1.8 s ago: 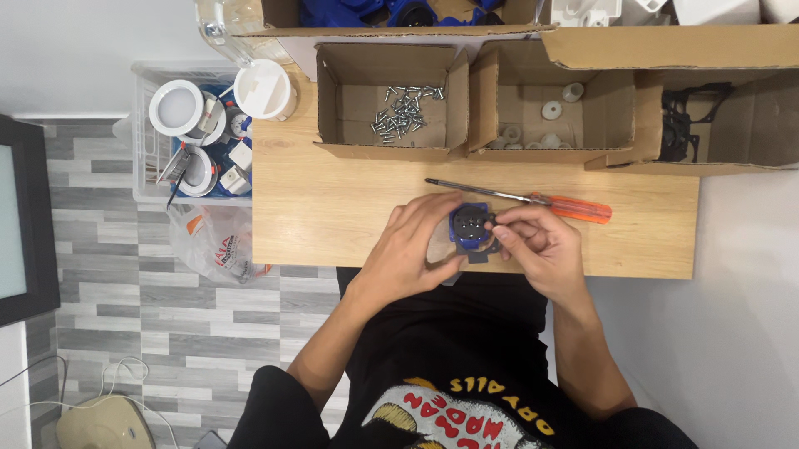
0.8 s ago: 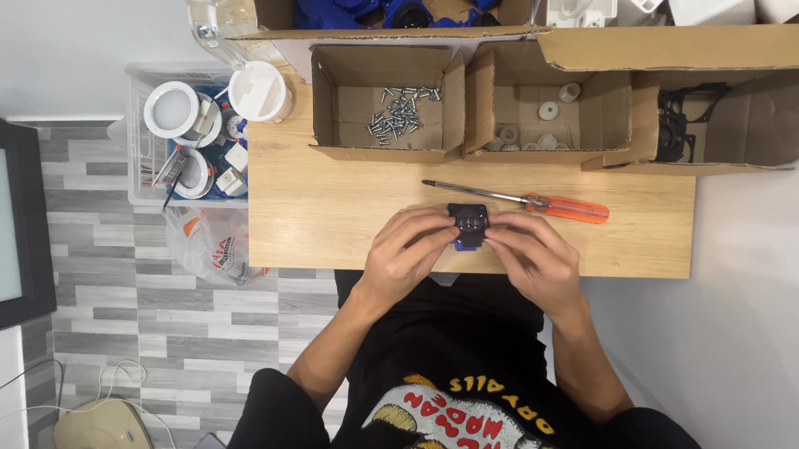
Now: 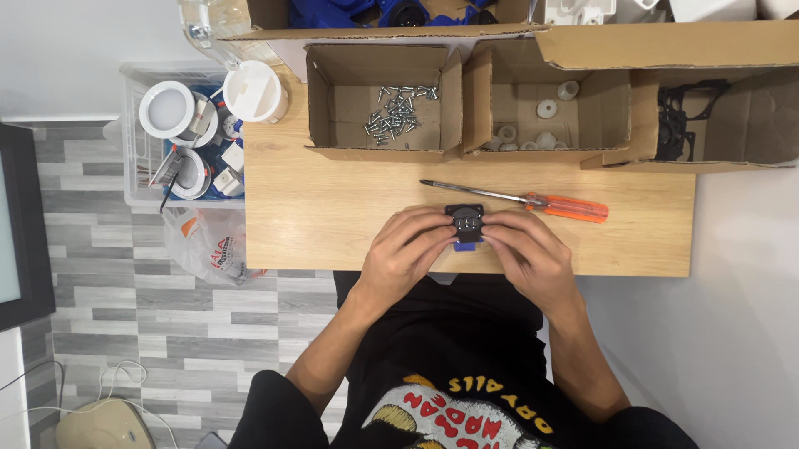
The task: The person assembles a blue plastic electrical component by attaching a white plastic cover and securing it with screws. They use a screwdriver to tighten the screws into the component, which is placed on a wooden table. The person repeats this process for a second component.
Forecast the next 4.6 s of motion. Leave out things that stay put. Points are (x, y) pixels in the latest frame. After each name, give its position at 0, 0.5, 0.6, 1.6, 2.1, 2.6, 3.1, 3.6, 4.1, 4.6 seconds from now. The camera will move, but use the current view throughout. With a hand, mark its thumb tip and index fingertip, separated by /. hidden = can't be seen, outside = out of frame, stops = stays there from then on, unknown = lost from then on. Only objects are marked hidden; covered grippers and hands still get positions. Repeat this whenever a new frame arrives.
blue socket with black core: (466, 227) (467, 226) (467, 226) (464, 231) (462, 232) (460, 234) (472, 243) (453, 229) (443, 209) (434, 202)
black rubber gasket: (466, 223) (467, 223) (467, 223) (464, 231) (462, 231) (461, 233) (473, 245) (454, 229) (448, 208) (438, 202)
white plastic housing: (778, 9) (778, 9) (778, 9) (778, 9) (778, 9) (778, 9) (778, 9) (778, 9) outside (686, 109)
left hand: (454, 233)/(460, 229) (456, 237)/(458, 232) (454, 238)/(458, 235) (466, 259)/(453, 248) (461, 254)/(449, 229) (461, 251)/(452, 231) (473, 276)/(472, 217) (432, 218)/(459, 203) (436, 232)/(436, 181) (423, 225)/(421, 179)
right hand: (486, 232)/(481, 230) (485, 234)/(481, 230) (486, 235)/(482, 233) (488, 242)/(479, 246) (469, 259)/(462, 255) (482, 226)/(474, 216) (495, 234)/(488, 224) (679, 89)/(700, 63) (791, 8)/outside (659, 147)/(712, 140)

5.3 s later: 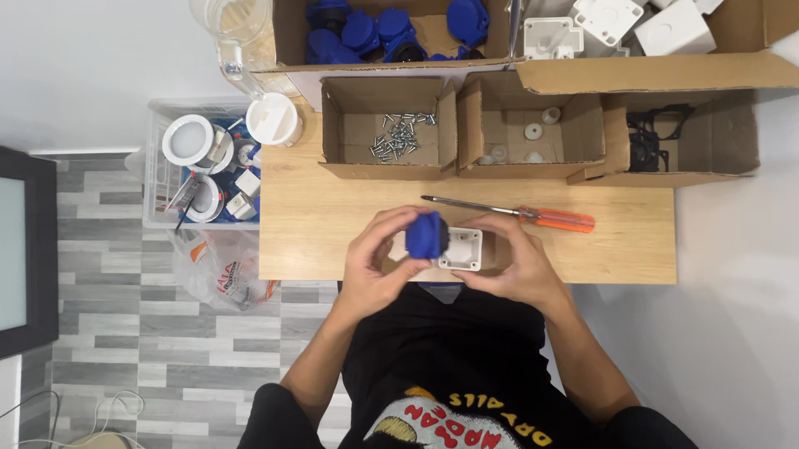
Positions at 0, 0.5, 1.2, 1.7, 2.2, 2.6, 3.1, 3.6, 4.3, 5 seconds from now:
blue socket with black core: (426, 236) (462, 250) (462, 251) (461, 251) (460, 253) (461, 254) (436, 225) (443, 243) (447, 242) (452, 253)
white plastic housing: (461, 248) (463, 256) (462, 256) (461, 255) (460, 260) (460, 260) (437, 229) (441, 244) (448, 243) (455, 251)
small white round plug: (533, 131) (533, 131) (533, 131) (533, 131) (533, 131) (529, 139) (524, 151) (517, 165) (485, 251) (481, 256)
left hand: (435, 262)/(418, 210) (467, 270)/(465, 235) (468, 274)/(469, 235) (474, 271)/(471, 240) (472, 273)/(470, 246) (467, 279)/(469, 245) (459, 254)/(426, 213) (465, 283)/(441, 257) (466, 264)/(452, 232) (475, 274)/(450, 243)
right hand: (454, 273)/(471, 219) (460, 277)/(474, 221) (460, 277)/(473, 223) (460, 277)/(473, 223) (498, 242)/(497, 196) (537, 135)/(532, 125) (549, 140)/(528, 138) (515, 182)/(513, 175) (485, 260)/(484, 250) (478, 261)/(479, 251)

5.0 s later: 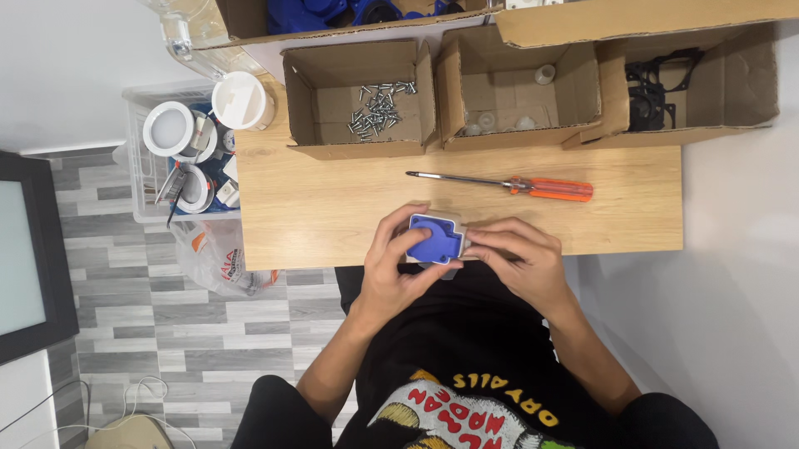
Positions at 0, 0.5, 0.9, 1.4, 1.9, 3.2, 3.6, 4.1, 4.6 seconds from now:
blue socket with black core: (434, 239) (440, 270) (427, 251) (444, 269) (442, 261) (439, 240) (443, 235) (439, 218) (438, 213)
white plastic housing: (437, 237) (439, 237) (436, 231) (443, 237) (449, 235) (432, 243) (436, 238) (433, 220) (434, 216)
orange-handled screwdriver: (517, 186) (517, 186) (517, 186) (517, 186) (517, 186) (536, 199) (499, 130) (410, 100) (498, 107)
left hand: (460, 259)/(431, 229) (451, 267)/(442, 273) (446, 272)/(419, 245) (449, 267)/(444, 272) (452, 270)/(442, 258) (451, 268)/(436, 233) (454, 262)/(441, 227) (450, 242)/(441, 206) (452, 240)/(432, 202)
right hand: (464, 245)/(464, 234) (475, 236)/(468, 248) (466, 264)/(475, 237) (481, 231)/(477, 261) (479, 251)/(477, 237) (567, 219)/(590, 195) (554, 159)/(581, 132) (418, 115)/(430, 94) (555, 132)/(603, 108)

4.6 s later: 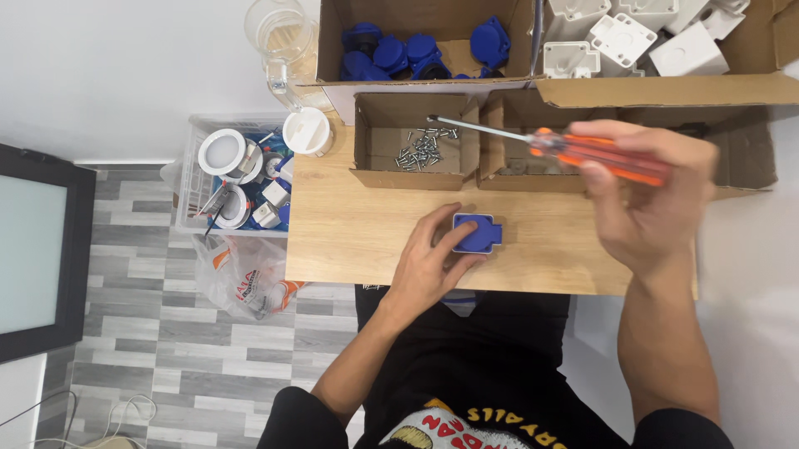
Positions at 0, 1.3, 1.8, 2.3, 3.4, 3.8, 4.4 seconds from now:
orange-handled screwdriver: (543, 142) (644, 217) (625, 217) (569, 214) (540, 193) (535, 199) (538, 193)
small metal screw: (432, 118) (457, 191) (478, 217) (502, 236) (501, 227) stops
left hand: (484, 260)/(471, 224) (459, 195)/(461, 184) (478, 216)/(481, 211) (506, 254)/(500, 215) (510, 261)/(494, 219) stops
right hand: (590, 163)/(629, 145) (740, 243)/(781, 211) (718, 223)/(780, 160) (594, 202)/(658, 135) (503, 173)/(544, 128) (493, 183)/(529, 136) (518, 184)/(539, 137)

